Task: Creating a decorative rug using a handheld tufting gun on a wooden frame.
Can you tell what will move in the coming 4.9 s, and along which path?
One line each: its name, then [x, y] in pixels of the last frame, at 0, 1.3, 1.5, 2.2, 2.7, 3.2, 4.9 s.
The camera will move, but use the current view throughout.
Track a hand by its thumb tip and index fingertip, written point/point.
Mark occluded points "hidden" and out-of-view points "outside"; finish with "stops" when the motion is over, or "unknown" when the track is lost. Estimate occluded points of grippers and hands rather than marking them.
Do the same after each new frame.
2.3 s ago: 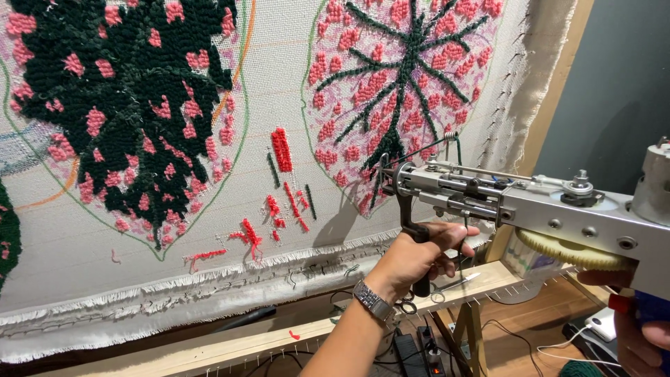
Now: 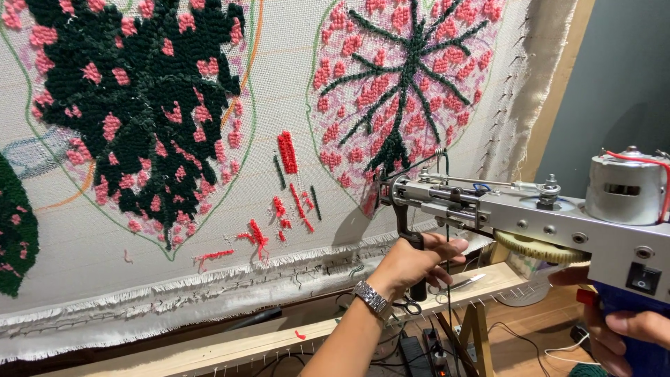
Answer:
silver and blue tufting gun: [544, 222] [516, 218] [534, 218] [578, 215] [577, 216] [568, 216] [477, 136]
dark green yarn strand: [448, 225] [444, 154] [438, 153] [498, 243] [482, 231] [468, 229] [391, 228]
left hand: [461, 246]/[460, 251] [433, 215]/[432, 223] [446, 220]/[446, 221] [478, 228]/[482, 220] [476, 233]/[491, 235] [468, 240]/[481, 242] [346, 195]/[364, 195]
right hand: [644, 313]/[602, 286] [541, 308]/[530, 287] [571, 316]/[549, 285] [646, 322]/[642, 341] [646, 326]/[644, 348] [648, 329]/[634, 351] unknown

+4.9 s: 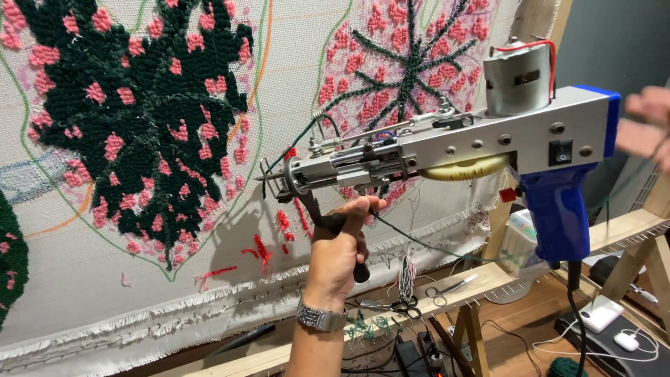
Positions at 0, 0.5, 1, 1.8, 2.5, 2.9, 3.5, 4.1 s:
silver and blue tufting gun: [482, 145] [482, 147] [487, 145] [569, 215] [576, 230] [558, 226] [524, 224] [498, 240]
dark green yarn strand: [403, 232] [377, 239] [370, 241] [434, 227] [454, 237] [446, 236] [431, 236] [426, 247]
left hand: [360, 203]/[374, 202] [354, 204]/[371, 203] [355, 202]/[372, 201] [433, 251]/[446, 249] [467, 252]/[463, 261] [457, 251]/[456, 256] [437, 238]/[438, 248] [404, 229]/[388, 217]

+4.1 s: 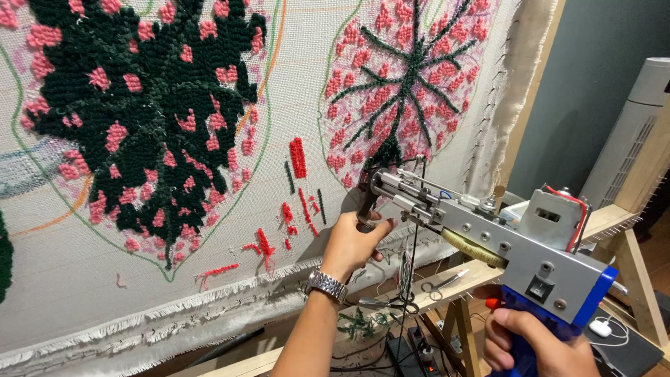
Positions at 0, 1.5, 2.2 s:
silver and blue tufting gun: [485, 230] [565, 214] [519, 215]
dark green yarn strand: [416, 239] [467, 223] [436, 230]
left hand: [395, 222]/[377, 210] [463, 235]/[473, 240] [440, 232]/[445, 239]
right hand: [494, 309]/[487, 301] [621, 317]/[581, 282] [576, 304]/[550, 282]

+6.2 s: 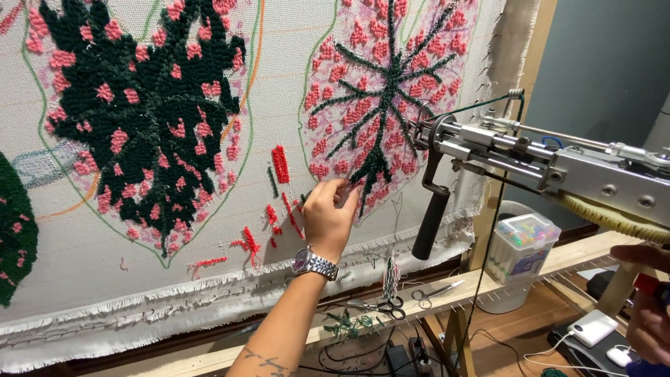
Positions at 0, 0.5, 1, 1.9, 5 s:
silver and blue tufting gun: hidden hidden [588, 183] [589, 183] [562, 223]
dark green yarn strand: hidden hidden [486, 222] [485, 222] [439, 233]
left hand: [356, 189]/[347, 183] [345, 186]/[341, 188] [347, 176]/[346, 175] [362, 206]/[347, 202] [445, 243]/[447, 250]

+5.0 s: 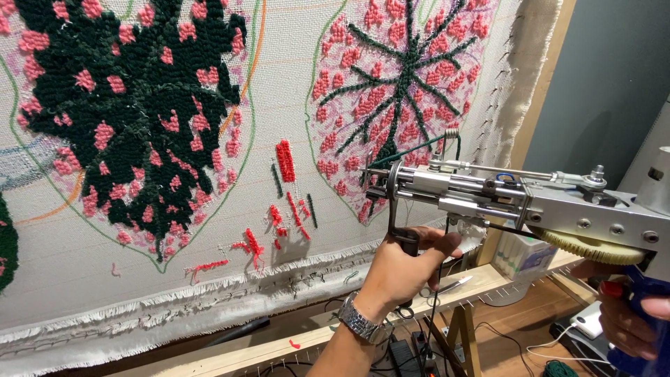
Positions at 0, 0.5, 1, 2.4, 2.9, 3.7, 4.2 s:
silver and blue tufting gun: [581, 218] [584, 218] [559, 220] [535, 221] [544, 219] [548, 211] [543, 210]
dark green yarn strand: [446, 228] [455, 231] [445, 235] [430, 235] [431, 232] [431, 222] [429, 221]
left hand: [454, 240]/[454, 246] [459, 239]/[465, 255] [454, 237]/[458, 256] [437, 236]/[443, 257] [436, 232]/[442, 248] [434, 235]/[430, 237] [431, 235]/[428, 237]

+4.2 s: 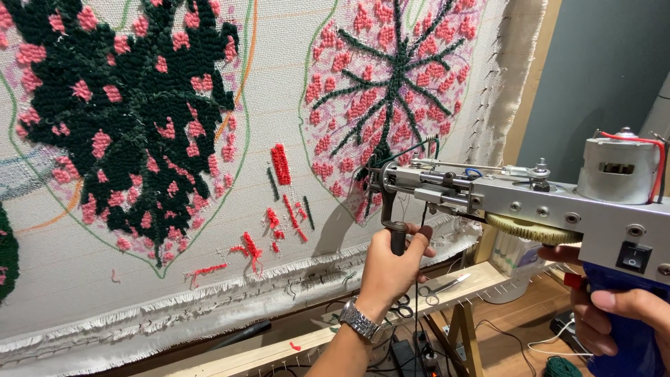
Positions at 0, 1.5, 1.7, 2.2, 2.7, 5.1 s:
silver and blue tufting gun: [534, 205] [487, 218] [479, 222] [486, 217] [485, 223] [575, 197]
dark green yarn strand: [424, 218] [412, 229] [406, 230] [424, 151] [437, 241] [458, 212]
left hand: [426, 232]/[424, 234] [387, 217]/[384, 229] [382, 215]/[377, 234] [386, 212]/[379, 233] [381, 214]/[371, 234] [453, 228]/[461, 234]
right hand: [599, 294]/[567, 268] [508, 301]/[506, 298] [493, 309]/[494, 299] [509, 309]/[500, 290] [499, 312]/[483, 298] [666, 300]/[666, 329]

